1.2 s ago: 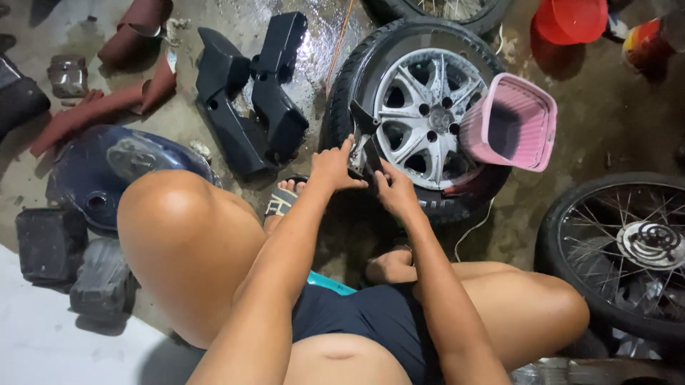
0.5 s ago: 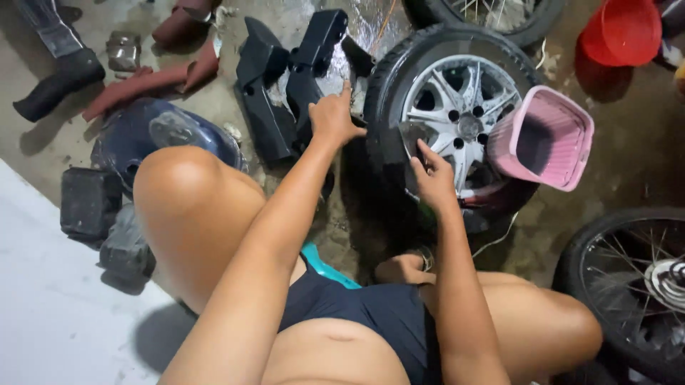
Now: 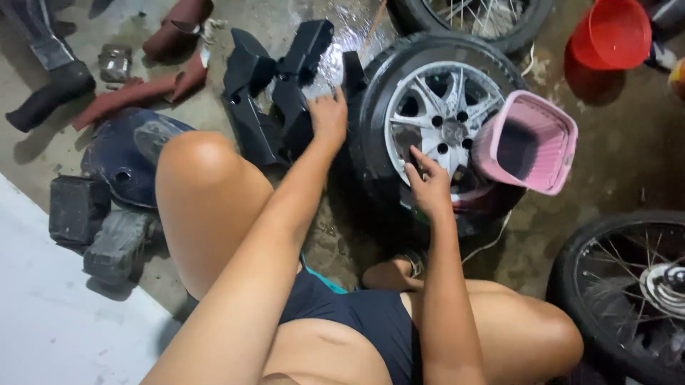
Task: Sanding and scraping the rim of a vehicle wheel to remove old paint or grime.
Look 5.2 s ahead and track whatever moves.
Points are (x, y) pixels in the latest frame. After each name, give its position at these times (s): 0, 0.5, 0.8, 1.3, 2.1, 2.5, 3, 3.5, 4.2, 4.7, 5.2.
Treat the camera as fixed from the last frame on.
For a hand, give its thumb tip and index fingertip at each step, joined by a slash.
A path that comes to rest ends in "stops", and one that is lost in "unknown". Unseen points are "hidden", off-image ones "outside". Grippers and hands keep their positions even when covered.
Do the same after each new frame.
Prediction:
black angular metal bracket: (351, 79) (348, 66) (353, 76) (378, 125) (373, 132) (375, 134) (376, 130) (376, 128) (373, 128) (369, 125) (364, 120)
dark sandpaper piece: (408, 143) (421, 152) (416, 154) (396, 152) (381, 156) (376, 157) (378, 150) (377, 148) (371, 144) (367, 142) (361, 135)
left hand: (336, 106)/(336, 85) (327, 93)/(334, 72) (345, 135)/(338, 85) (376, 181)/(362, 138) (374, 187)/(358, 153) (373, 188)/(358, 156) (369, 184)/(359, 155) (368, 185)/(358, 156) (358, 173)/(358, 155) (353, 173)/(355, 153) (347, 171)/(352, 146)
right hand: (407, 164)/(411, 145) (420, 174)/(427, 155) (416, 172)/(424, 154) (393, 171)/(396, 154) (380, 173)/(376, 156) (377, 175)/(373, 156) (379, 165)/(376, 148) (374, 161)/(374, 149) (367, 154)/(372, 142) (363, 151)/(368, 139) (358, 144)/(362, 133)

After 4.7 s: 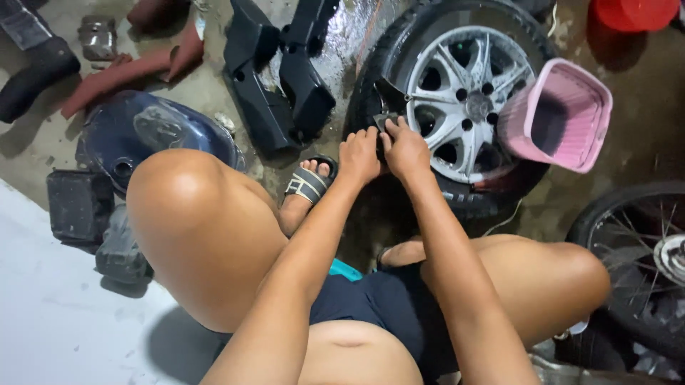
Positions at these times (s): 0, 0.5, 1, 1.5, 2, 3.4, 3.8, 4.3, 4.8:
black angular metal bracket: (389, 104) (384, 99) (381, 97) (384, 99) (383, 101) (381, 95) (381, 92) (381, 97) (384, 98)
dark sandpaper piece: (386, 123) (380, 116) (379, 112) (385, 123) (385, 124) (377, 106) (374, 101) (385, 115) (380, 122)
left hand: (372, 157)/(373, 135) (366, 156)/(371, 129) (367, 149)/(370, 128) (368, 149)/(367, 132) (365, 145)/(368, 133) (378, 149)/(370, 133) (385, 164)/(371, 140) stops
right hand: (383, 134)/(387, 120) (378, 126)/(381, 113) (374, 122)/(379, 110) (379, 135)/(381, 121) (378, 136)/(380, 122) (374, 115)/(380, 106) (370, 103)/(376, 100) (380, 121)/(389, 112) (380, 135)/(390, 115)

